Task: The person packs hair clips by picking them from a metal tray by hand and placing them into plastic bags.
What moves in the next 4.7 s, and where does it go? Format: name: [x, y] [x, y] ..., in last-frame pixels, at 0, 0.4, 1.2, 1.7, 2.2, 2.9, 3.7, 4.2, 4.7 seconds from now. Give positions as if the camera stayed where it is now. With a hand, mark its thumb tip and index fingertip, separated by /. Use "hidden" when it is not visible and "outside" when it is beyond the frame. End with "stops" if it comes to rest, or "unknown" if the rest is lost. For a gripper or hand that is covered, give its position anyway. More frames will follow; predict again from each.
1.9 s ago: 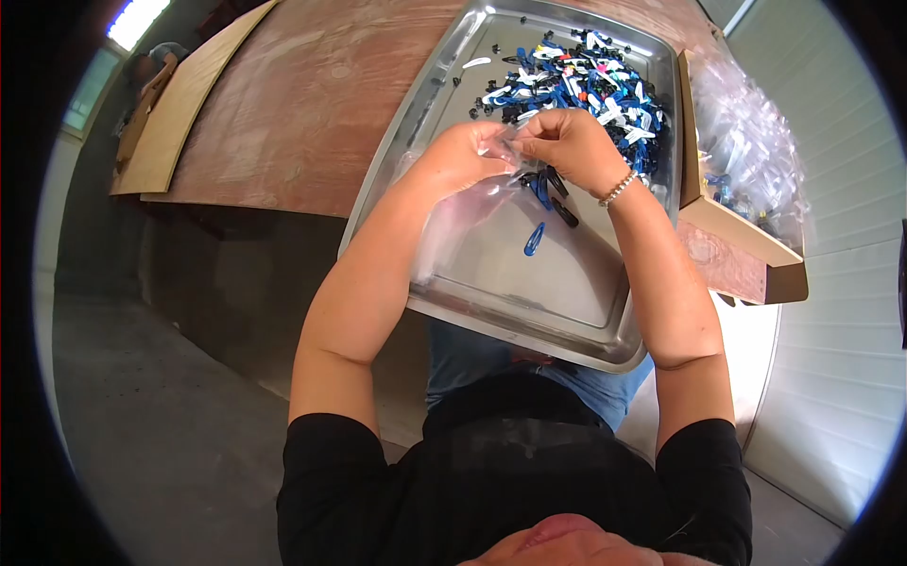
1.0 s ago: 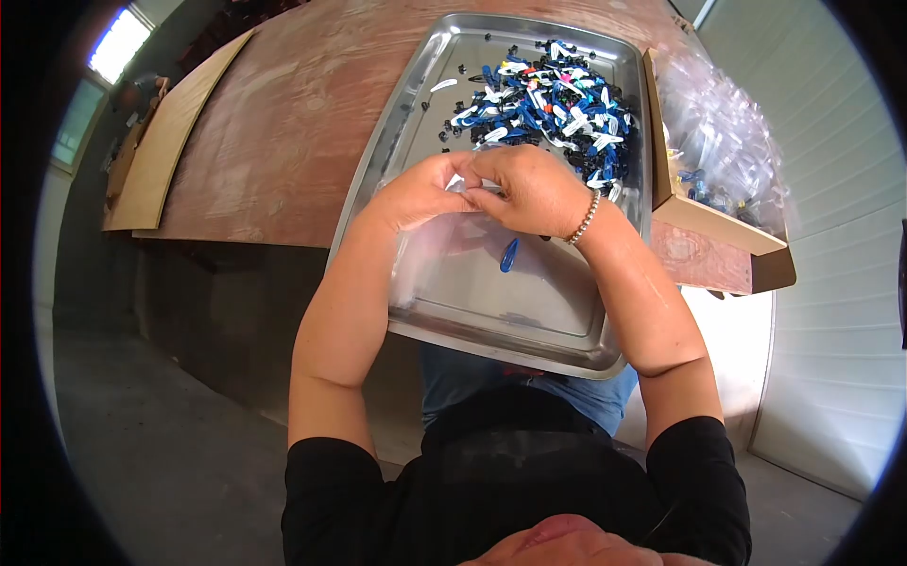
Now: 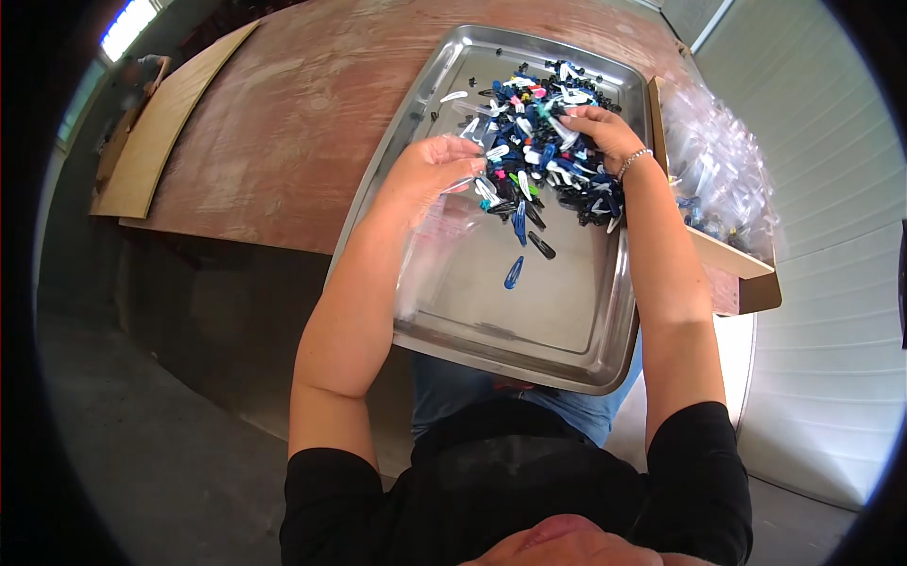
clear plastic zip bag: [462, 161] [460, 163] [471, 166] [480, 171] [496, 185] [490, 191] [484, 167] stops
black hair clip: hidden hidden [584, 190] [572, 235] [571, 229] [519, 176] [494, 175] stops
left hand: [479, 161]/[479, 152] [478, 161]/[478, 154] [484, 170]/[484, 161] [497, 187]/[496, 178] [507, 203]/[506, 190] [511, 211]/[517, 195] [490, 163]/[505, 160] [490, 168]/[502, 164] [485, 160]/[502, 161]
right hand: [562, 123]/[566, 120] [562, 194]/[551, 178] [589, 201]/[580, 183] [577, 244]/[557, 218] [571, 239]/[563, 220] [522, 189]/[514, 167] [551, 215]/[555, 205] [554, 206]/[552, 188] [557, 212]/[557, 205]

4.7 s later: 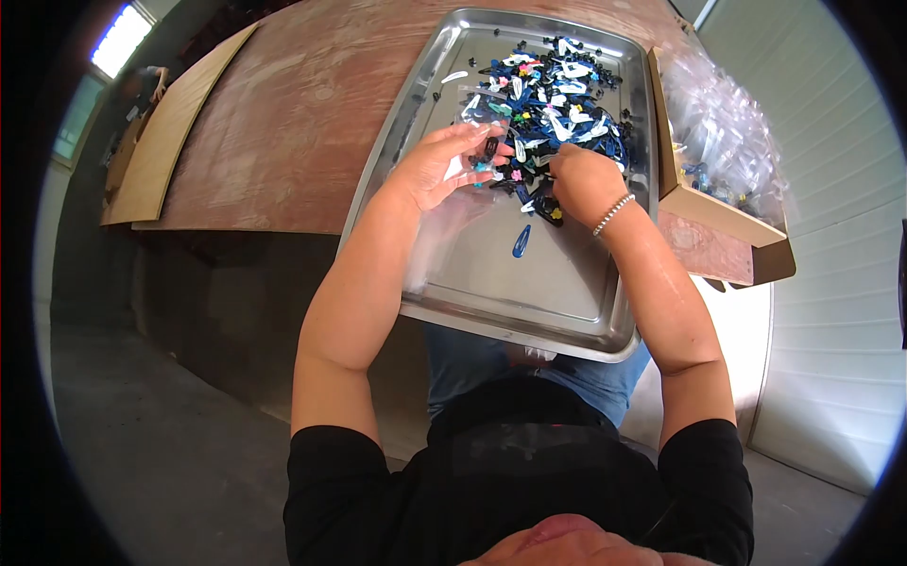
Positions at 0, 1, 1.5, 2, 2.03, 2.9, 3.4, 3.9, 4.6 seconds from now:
clear plastic zip bag: [482, 133] [555, 108] [707, 143] [706, 158] [706, 158] hidden hidden hidden hidden
clear plastic zip bag: hidden hidden hidden hidden hidden [437, 211] [478, 157] [483, 157] [496, 162]
black hair clip: [490, 147] [531, 141] [699, 151] hidden hidden hidden hidden hidden hidden
left hand: [483, 129]/[501, 131] [504, 147]/[524, 161] [515, 172]/[526, 168] [511, 165]/[520, 161] [508, 161]/[517, 158] [477, 142]/[478, 147] [477, 137]/[484, 147] [485, 148]/[487, 149] [499, 167]/[505, 159]
right hand: [560, 180]/[561, 174] [588, 122]/[587, 124] [737, 142]/[734, 149] [715, 162]/[727, 183] [716, 158]/[728, 179] [469, 222]/[459, 212] [519, 154]/[516, 149] [520, 142]/[508, 130] [513, 147]/[521, 140]

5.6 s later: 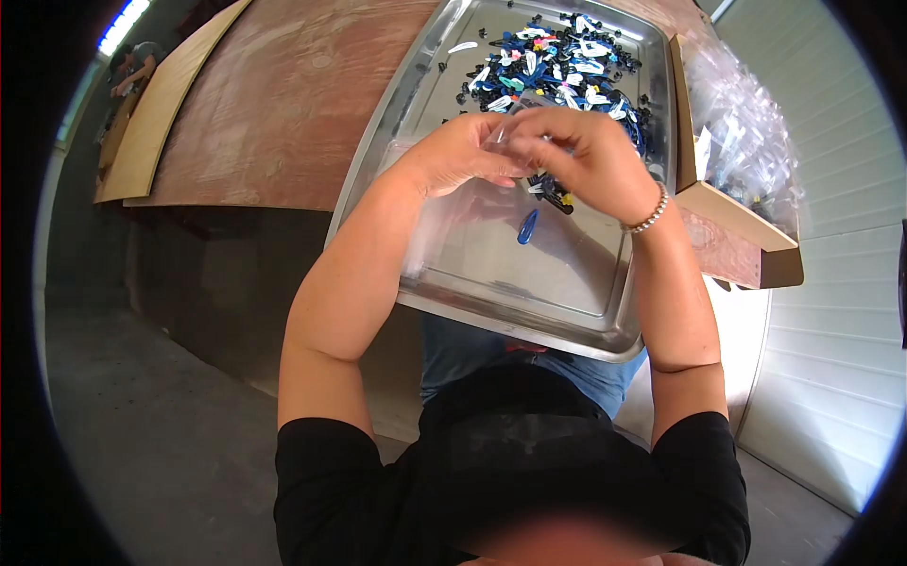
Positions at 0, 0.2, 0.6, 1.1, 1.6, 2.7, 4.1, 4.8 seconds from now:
clear plastic zip bag: [516, 141] [515, 122] [506, 113] [513, 131] [511, 142] [484, 122] [499, 120] [501, 122]
black hair clip with yellow flower: [567, 200] [567, 200] [564, 190] [564, 183] [544, 118] [469, 138] [476, 152] [475, 154]
left hand: [524, 174]/[536, 142] [513, 157]/[522, 131] [510, 143]/[513, 122] [514, 155]/[517, 134] [516, 167]/[525, 143] [493, 115]/[497, 108] [507, 133]/[509, 126] [507, 136]/[509, 127]
right hand: [527, 153]/[521, 149] [599, 102]/[594, 100] [568, 200]/[567, 178] [564, 186]/[561, 176] [554, 127]/[547, 109] [518, 187]/[517, 179] [563, 164]/[559, 157] [561, 179]/[554, 170]

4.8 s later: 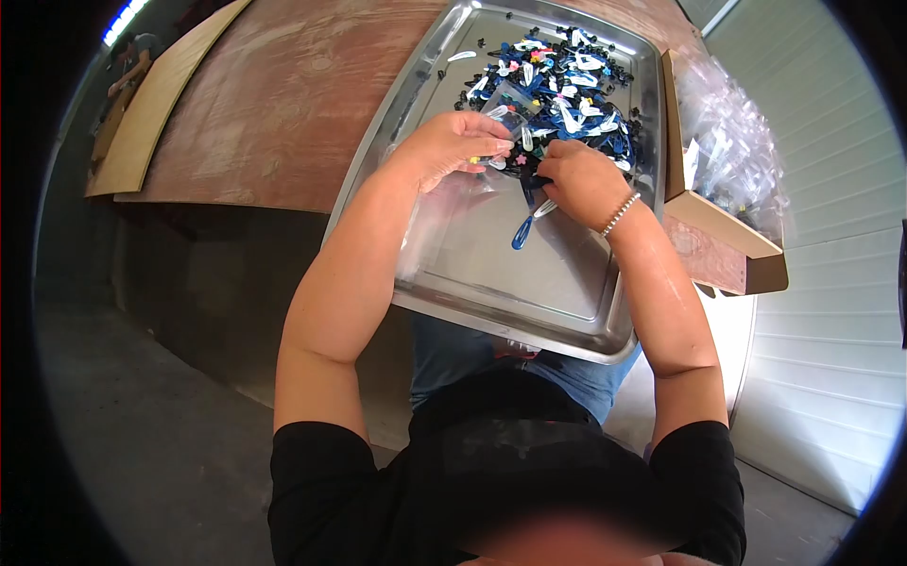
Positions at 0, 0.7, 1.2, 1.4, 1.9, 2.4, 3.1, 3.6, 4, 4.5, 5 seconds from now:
clear plastic zip bag: [500, 130] [511, 144] [517, 144] [592, 127] [721, 180] [725, 193] hidden hidden hidden hidden hidden
clear plastic zip bag: hidden hidden hidden hidden hidden hidden hidden [438, 198] [494, 144] [493, 129] [492, 141]
black hair clip with yellow flower: [473, 160] [485, 167] [494, 172] hidden hidden hidden hidden hidden hidden hidden hidden
blue snap hair clip: hidden [545, 109] [492, 168] [584, 150] [715, 186] hidden hidden hidden hidden hidden hidden
left hand: [506, 143]/[507, 135] [517, 159]/[517, 146] [517, 145]/[533, 146] [517, 146]/[527, 147] [525, 165]/[529, 163] [524, 164]/[527, 161] [480, 109]/[483, 113] [479, 121]/[475, 124] [470, 93]/[470, 106] [491, 126]/[490, 131] [502, 146]/[501, 147]
right hand: [555, 187]/[549, 178] [556, 120]/[557, 108] [544, 140]/[542, 138] [630, 113]/[626, 114] [745, 176]/[743, 181] [743, 185]/[747, 184] [656, 155]/[651, 126] [471, 193]/[461, 182] [539, 122]/[526, 103] [540, 122]/[524, 99] [514, 137]/[512, 126]

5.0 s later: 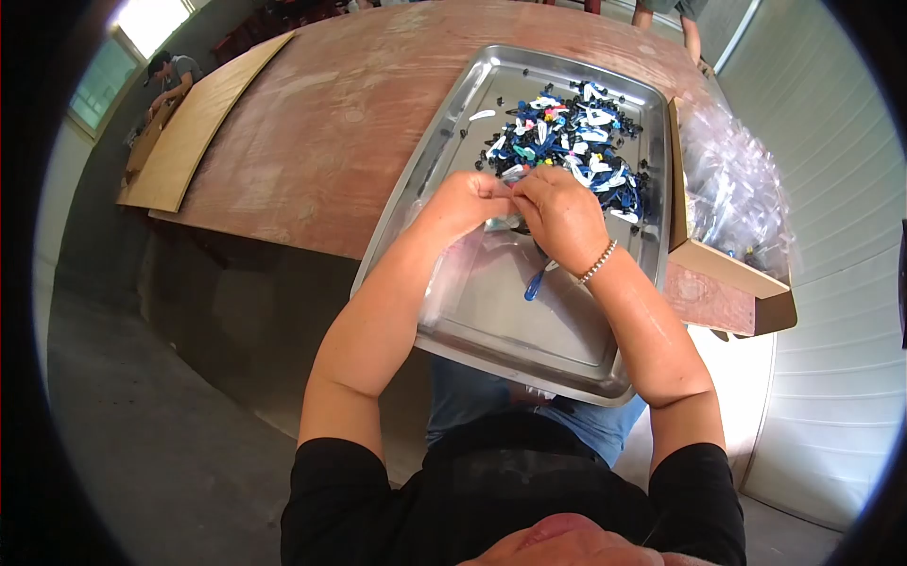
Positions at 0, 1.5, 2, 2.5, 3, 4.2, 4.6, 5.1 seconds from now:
clear plastic zip bag: [506, 201] [515, 200] [495, 181] [491, 177] [505, 191] [515, 200] [515, 186] [502, 182]
left hand: [515, 205]/[515, 206] [521, 239]/[533, 212] [510, 195]/[511, 183] [507, 192]/[508, 181] [520, 211]/[519, 198] [529, 229]/[535, 208] [526, 212]/[537, 198] [502, 170]/[523, 171]
right hand: [524, 199]/[522, 188] [507, 223]/[508, 216] [624, 184]/[631, 172] [587, 182]/[593, 175] [594, 168]/[593, 168] [533, 174]/[526, 169] [543, 152]/[532, 147] [573, 231]/[574, 227]

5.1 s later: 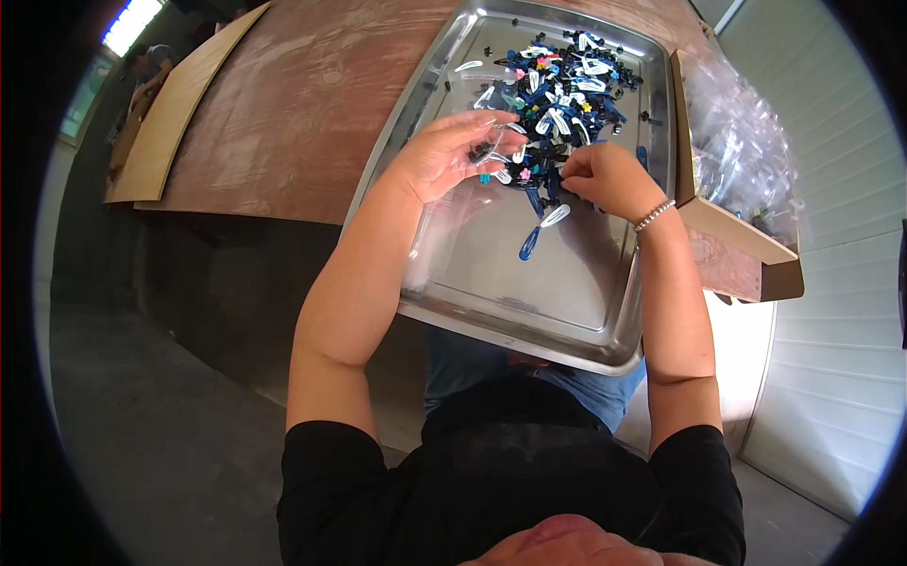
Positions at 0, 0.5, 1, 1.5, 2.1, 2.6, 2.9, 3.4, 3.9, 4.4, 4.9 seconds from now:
clear plastic zip bag: [490, 133] [493, 127] [504, 139] [513, 141] [730, 157] [716, 161] hidden hidden hidden hidden hidden
clear plastic zip bag: hidden hidden hidden hidden hidden hidden hidden [440, 213] [488, 168] [491, 170] [514, 157]
white snap hair clip: [556, 215] [555, 215] [555, 122] [506, 169] hidden hidden hidden hidden hidden hidden hidden
left hand: [490, 119]/[513, 121] [495, 129]/[510, 127] [511, 148]/[523, 142] [511, 148]/[535, 147] [529, 178]/[538, 172] [510, 147]/[520, 146] [471, 113]/[476, 116] [481, 129]/[481, 132] [486, 123]/[486, 130] [487, 143]/[484, 142] [493, 153]/[489, 135]
right hand: [571, 185]/[571, 181] [569, 211]/[568, 202] [569, 133]/[571, 126] [539, 152]/[537, 133] [752, 157]/[747, 159] [734, 150]/[742, 134] [513, 214]/[502, 195] [476, 207]/[467, 196] [525, 155]/[523, 152] [529, 167]/[525, 164] [549, 131]/[542, 125]

